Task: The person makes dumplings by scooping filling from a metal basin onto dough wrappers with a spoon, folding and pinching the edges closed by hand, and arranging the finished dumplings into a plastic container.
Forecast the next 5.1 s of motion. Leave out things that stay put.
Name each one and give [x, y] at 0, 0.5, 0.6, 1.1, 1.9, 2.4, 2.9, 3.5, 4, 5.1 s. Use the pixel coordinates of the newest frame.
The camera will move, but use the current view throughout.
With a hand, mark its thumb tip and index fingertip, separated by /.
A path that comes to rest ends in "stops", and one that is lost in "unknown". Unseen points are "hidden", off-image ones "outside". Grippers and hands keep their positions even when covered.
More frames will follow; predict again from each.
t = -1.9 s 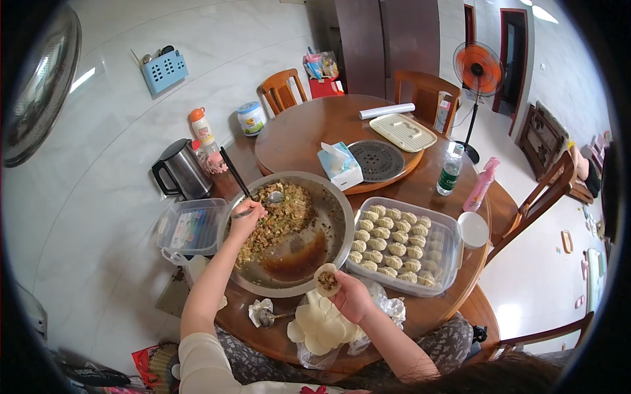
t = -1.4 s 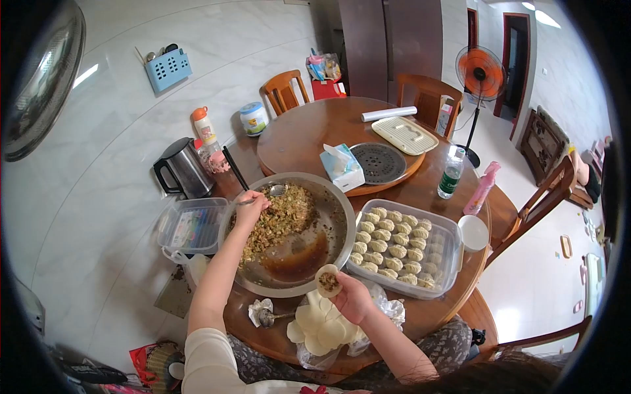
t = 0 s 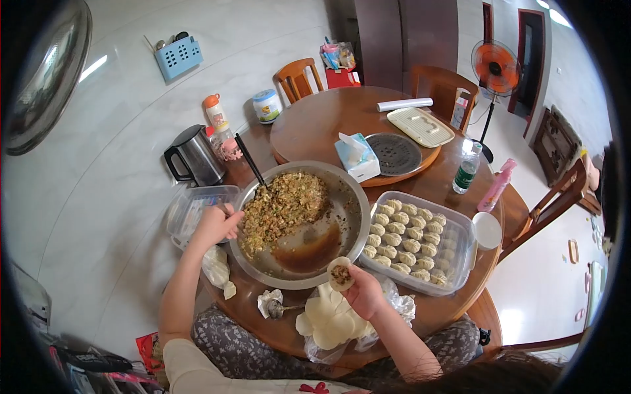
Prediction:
long metal spoon: [227, 210] [247, 222] [244, 217] [253, 192] [284, 199] [262, 189] [249, 185] [254, 186] [255, 201] [268, 216]
left hand: [241, 214]/[234, 224] [257, 227]/[250, 235] [254, 221]/[248, 229] [259, 199]/[252, 205] [310, 204]/[308, 205] [295, 187]/[293, 184] [238, 178]/[241, 181] [239, 179]/[241, 184] [247, 193]/[249, 197] [266, 212]/[268, 215]

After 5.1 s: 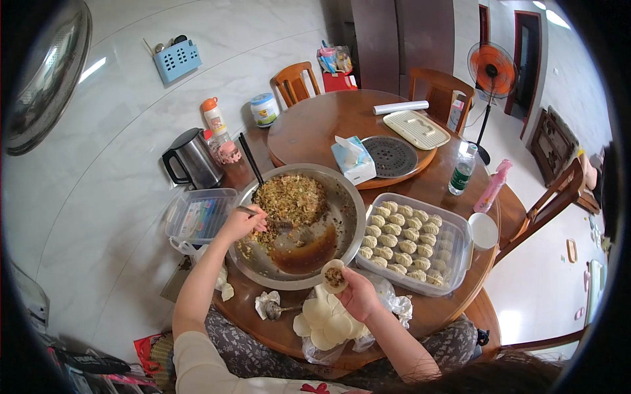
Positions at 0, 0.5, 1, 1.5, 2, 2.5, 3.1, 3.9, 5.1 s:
long metal spoon: [265, 218] [267, 221] [273, 216] [261, 212] [276, 219] [285, 229] [297, 248] [297, 240] [304, 241]
left hand: [263, 214]/[265, 217] [266, 218]/[267, 221] [271, 213]/[272, 217] [259, 210]/[260, 214] [278, 219]/[277, 219] [286, 230]/[285, 228] [291, 251]/[290, 250] [295, 242]/[290, 242] [302, 243]/[301, 243]

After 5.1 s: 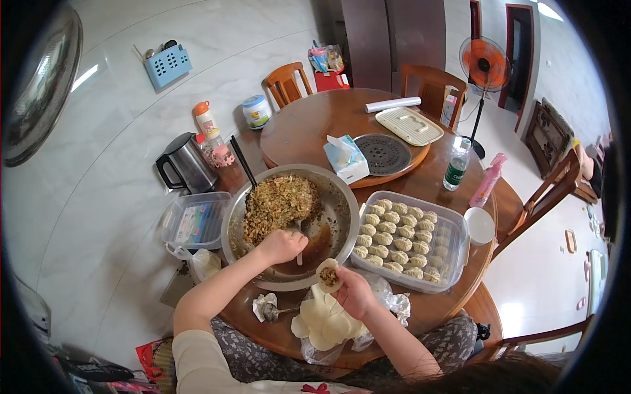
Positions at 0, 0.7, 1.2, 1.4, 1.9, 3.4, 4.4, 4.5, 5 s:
long metal spoon: [299, 242] [293, 237] [309, 233] [310, 246] [314, 231] [262, 248] [268, 259] [263, 256] [260, 253]
left hand: [297, 244]/[296, 244] [288, 243]/[288, 240] [306, 239]/[306, 236] [309, 246]/[308, 245] [310, 238]/[311, 234] [262, 242]/[258, 245] [267, 256]/[264, 254] [262, 252]/[260, 250] [266, 247]/[260, 248]

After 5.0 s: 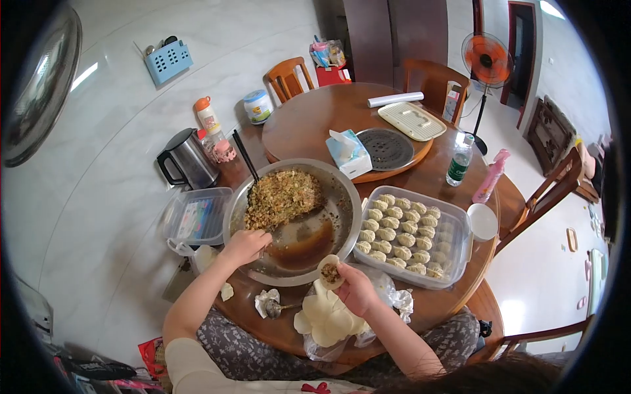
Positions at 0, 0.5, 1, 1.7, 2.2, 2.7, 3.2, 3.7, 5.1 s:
long metal spoon: [262, 248] [255, 248] [253, 253] [254, 247] [259, 250] [277, 256] stops
dough wrapper with filling: [330, 272] [330, 272] [330, 272] [329, 273] [329, 274] [329, 274] [330, 274] [321, 287] [337, 286]
left hand: [268, 243]/[263, 243] [261, 244]/[255, 245] [258, 249]/[254, 248] [252, 245]/[253, 243] [258, 248]/[260, 243] [276, 258]/[277, 256] [269, 255]/[273, 251] [135, 331]/[146, 336] [118, 314]/[127, 321]

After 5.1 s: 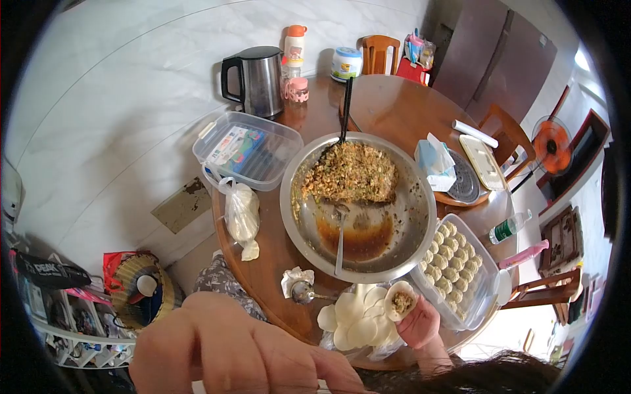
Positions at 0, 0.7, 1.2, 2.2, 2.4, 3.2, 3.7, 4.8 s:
dough wrapper with filling: [400, 301] [399, 302] [399, 301] [393, 307] [377, 315] [369, 315] [370, 312] [367, 317]
left hand: outside outside outside [369, 326]/[372, 302] [367, 333]/[376, 301] [360, 331]/[373, 308] [362, 326]/[371, 303] [360, 330]/[375, 308]
right hand: [422, 296]/[403, 288] [420, 296]/[402, 288] [421, 296]/[400, 288] [413, 302]/[395, 295] [399, 309]/[378, 301] [395, 312]/[374, 300] [377, 325]/[382, 303] [383, 323]/[381, 315]

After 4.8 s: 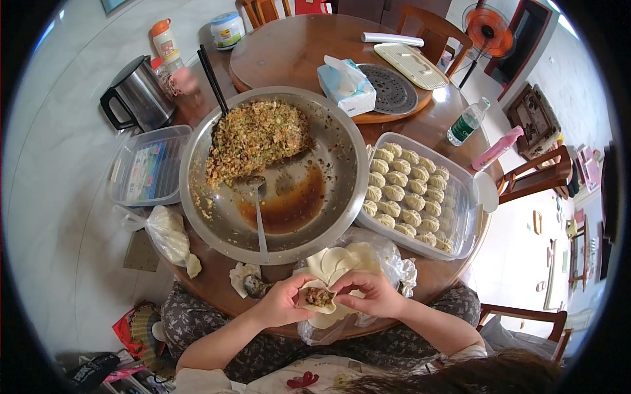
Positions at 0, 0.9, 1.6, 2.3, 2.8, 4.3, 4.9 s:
left hand: [316, 314]/[324, 283] [320, 309]/[321, 277] [322, 304]/[320, 276] [321, 299]/[323, 285] stops

